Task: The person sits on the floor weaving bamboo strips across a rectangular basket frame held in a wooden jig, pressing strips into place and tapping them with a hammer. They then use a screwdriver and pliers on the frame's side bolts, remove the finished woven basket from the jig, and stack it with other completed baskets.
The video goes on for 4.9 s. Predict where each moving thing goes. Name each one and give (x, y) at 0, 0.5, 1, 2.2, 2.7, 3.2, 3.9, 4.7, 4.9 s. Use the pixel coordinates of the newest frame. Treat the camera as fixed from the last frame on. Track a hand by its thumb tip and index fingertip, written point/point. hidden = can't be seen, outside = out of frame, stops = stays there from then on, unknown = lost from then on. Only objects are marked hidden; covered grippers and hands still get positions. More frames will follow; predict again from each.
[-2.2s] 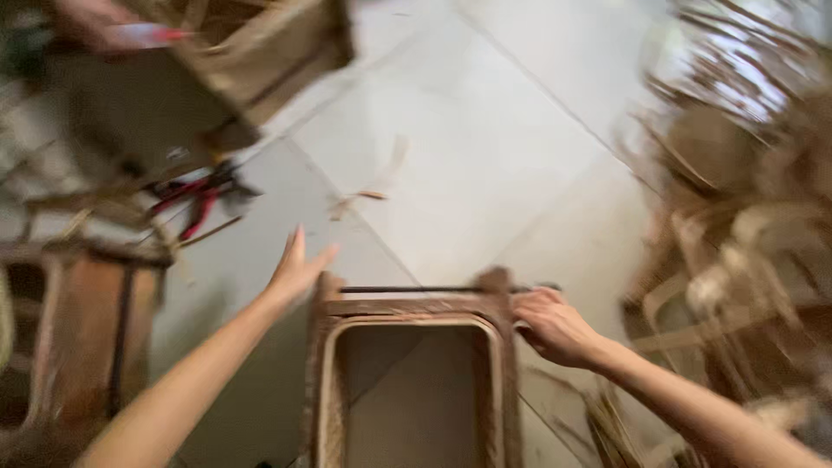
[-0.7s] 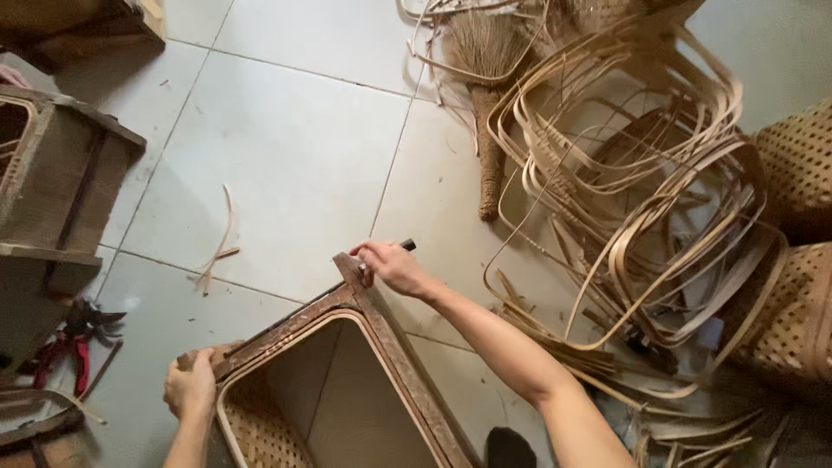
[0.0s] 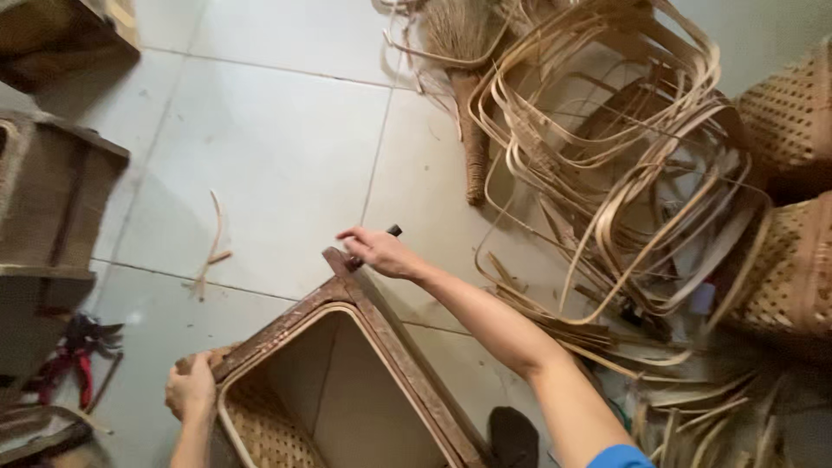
wooden basket jig: (341, 390) (336, 389) (337, 389) (342, 394) (346, 394) (352, 394) (355, 410) (372, 385) (356, 371)
rectangular woven bamboo basket: (335, 400) (329, 398) (332, 398) (339, 402) (344, 401) (352, 402) (362, 409) (379, 369) (364, 355)
black-handled wrench: (380, 243) (382, 246) (360, 248) (381, 244) (382, 245) (362, 253) (326, 267) (497, 457) (497, 457)
left hand: (207, 349)/(188, 362) (205, 351)/(190, 366) (207, 347)/(191, 362) (211, 353)/(201, 362) (215, 351)/(203, 362) (224, 347)/(212, 353) (234, 381)/(215, 375) outside outside
right hand: (342, 240)/(335, 241) (343, 240)/(339, 241) (344, 229)/(339, 235) (346, 239)/(342, 239) (342, 236)/(340, 236) (366, 214)/(350, 208) (369, 265)/(347, 249) (520, 459)/(489, 405) (513, 433)/(484, 397)

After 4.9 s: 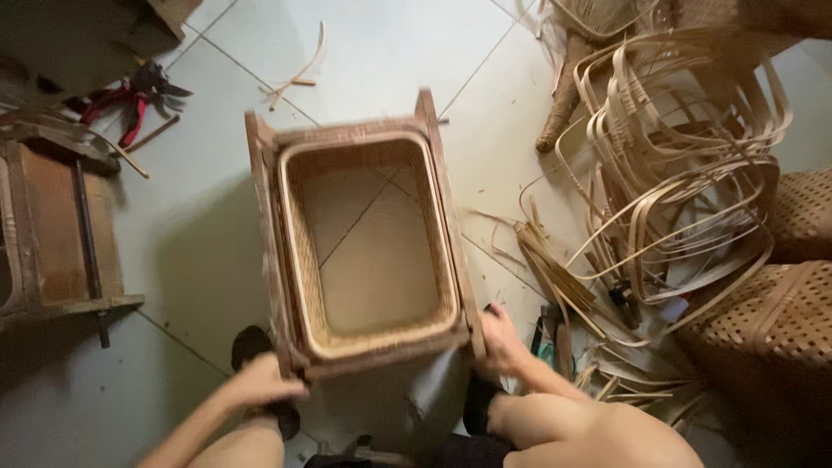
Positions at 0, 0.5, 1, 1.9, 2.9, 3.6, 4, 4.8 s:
wooden basket jig: (367, 244) (355, 195) (362, 202) (365, 201) (366, 216) stops
rectangular woven bamboo basket: (368, 244) (355, 185) (362, 194) (367, 198) (364, 197) (356, 196) (362, 195) (365, 185)
left hand: (302, 389)/(304, 370) (300, 319)/(274, 268) (388, 287)/(385, 274) (398, 298)/(396, 289) (299, 256)/(280, 222) (295, 254)/(272, 212) (305, 259)/(280, 214) (295, 250)/(266, 199)
right hand: (468, 359)/(458, 320) (441, 299)/(450, 260) (444, 298)/(465, 250) (456, 309)/(466, 277) (446, 237)/(445, 183) (443, 235)/(435, 188) (452, 237)/(444, 193) (461, 224)/(458, 171)

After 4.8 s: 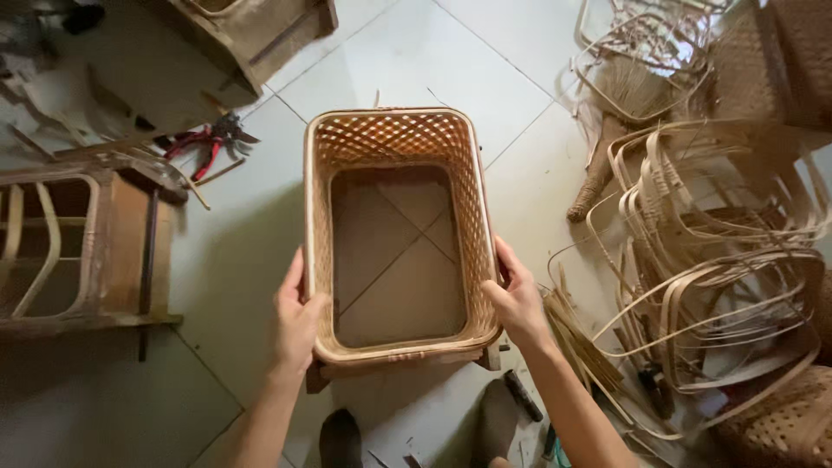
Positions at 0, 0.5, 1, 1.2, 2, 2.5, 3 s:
rectangular woven bamboo basket: (400, 237) (478, 87) (428, 205) (424, 217) (471, 245) (471, 257) (458, 247)
left hand: (327, 291)/(309, 240) (250, 256)/(276, 197) (325, 256)/(324, 217) (341, 260)/(339, 222) (372, 260)/(379, 231) (375, 270)/(383, 245) (374, 268)/(364, 210)
right hand: (488, 283)/(489, 232) (590, 212)/(595, 157) (525, 241)/(526, 203) (532, 242)/(531, 206) (564, 253)/(562, 227) (558, 259)/(554, 238) (559, 302)/(567, 256)

